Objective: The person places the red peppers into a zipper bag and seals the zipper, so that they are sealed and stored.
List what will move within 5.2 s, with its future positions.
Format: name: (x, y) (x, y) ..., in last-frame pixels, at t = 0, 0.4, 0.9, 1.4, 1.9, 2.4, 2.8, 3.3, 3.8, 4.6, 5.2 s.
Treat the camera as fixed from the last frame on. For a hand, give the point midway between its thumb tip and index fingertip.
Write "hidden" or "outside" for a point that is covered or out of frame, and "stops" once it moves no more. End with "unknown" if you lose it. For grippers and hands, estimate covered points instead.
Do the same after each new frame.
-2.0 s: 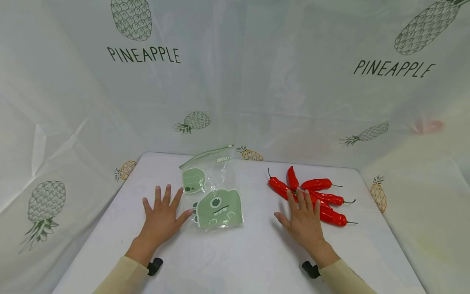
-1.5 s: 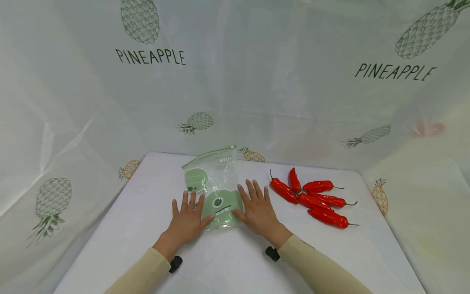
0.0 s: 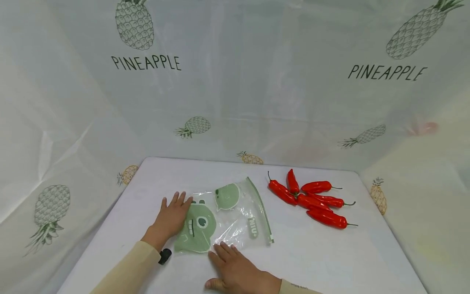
clear zipper bag with green dinosaur print: (222, 218) (220, 218) (217, 219) (208, 219) (205, 218) (204, 217) (205, 216) (203, 216) (202, 214) (205, 210) (206, 209)
left hand: (186, 209) (202, 225) (200, 232) (188, 225) (189, 217) (225, 219) (247, 222) (243, 222) (233, 211) (233, 207) (231, 203)
right hand: (207, 273) (230, 231) (238, 244) (236, 251) (268, 234) (299, 225) (325, 216) (330, 217) (327, 218) (329, 219) (332, 225)

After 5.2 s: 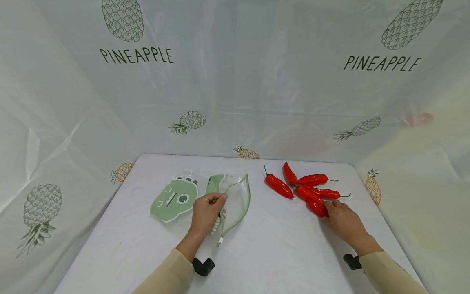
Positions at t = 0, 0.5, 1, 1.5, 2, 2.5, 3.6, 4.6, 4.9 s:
red chili pepper: (322, 210) (323, 210) (324, 210) (324, 210) (326, 208) (325, 204) (302, 198) (249, 209) (246, 207)
left hand: (228, 199) (226, 199) (228, 201) (226, 200) (226, 201) (225, 202) (225, 201) (234, 205) (237, 209)
right hand: (328, 218) (327, 215) (325, 212) (324, 211) (324, 206) (326, 199) (307, 189) (249, 198) (248, 195)

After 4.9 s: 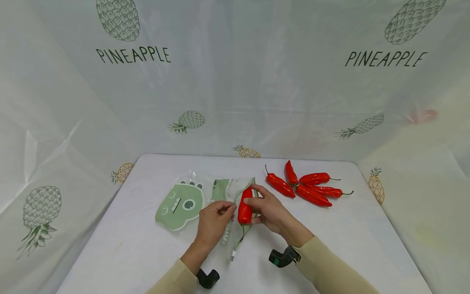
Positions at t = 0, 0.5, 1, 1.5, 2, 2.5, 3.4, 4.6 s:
red chili pepper: (246, 207) (251, 206) (240, 209) (236, 207) (230, 206) (218, 213) stops
left hand: (237, 209) (236, 207) (235, 205) (232, 203) (232, 203) (227, 201) stops
right hand: (248, 195) (250, 196) (237, 200) (233, 204) (233, 203) (240, 201) (303, 181) (313, 192)

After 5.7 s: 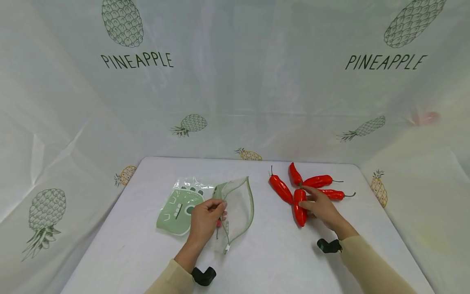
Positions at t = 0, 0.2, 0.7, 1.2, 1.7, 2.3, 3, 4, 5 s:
red chili pepper: (300, 207) (299, 208) (295, 206) (283, 204) (269, 206) (251, 218) (243, 212) (238, 213) (228, 222)
left hand: (227, 206) (227, 207) (227, 207) (227, 205) (227, 205) (230, 205) (236, 209) (232, 205) (228, 207)
right hand: (303, 198) (303, 200) (299, 197) (288, 194) (273, 195) (251, 206) (244, 202) (238, 206) (246, 202)

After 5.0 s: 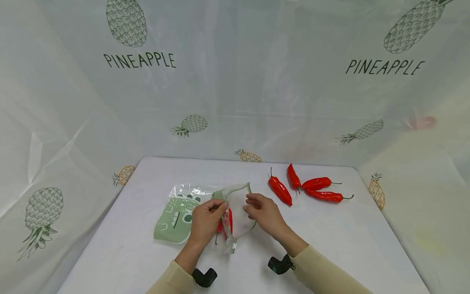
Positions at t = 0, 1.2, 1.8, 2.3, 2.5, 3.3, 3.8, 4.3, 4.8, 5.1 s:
red chili pepper: (325, 196) hidden (319, 195) (323, 195) (322, 197) (313, 208) (306, 205) (300, 204) (293, 205) (284, 206)
right hand: (246, 203) (309, 180) (325, 184) (332, 192) (332, 196) (315, 206) (308, 202) (302, 199) (295, 196) (287, 198)

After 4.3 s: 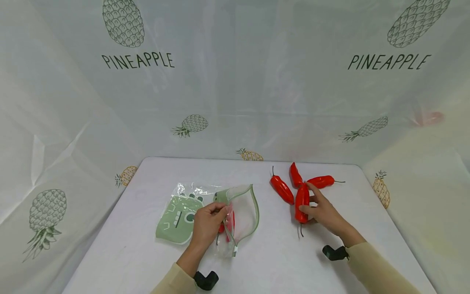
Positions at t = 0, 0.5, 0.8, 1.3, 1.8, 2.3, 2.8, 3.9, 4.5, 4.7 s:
red chili pepper: (302, 203) (295, 204) (286, 205) (270, 209) (249, 218) (242, 213) (239, 214) (232, 220) stops
right hand: (305, 197) (297, 195) (289, 197) (272, 199) (248, 207) (241, 202) (239, 206) (242, 208) (265, 188) (273, 182)

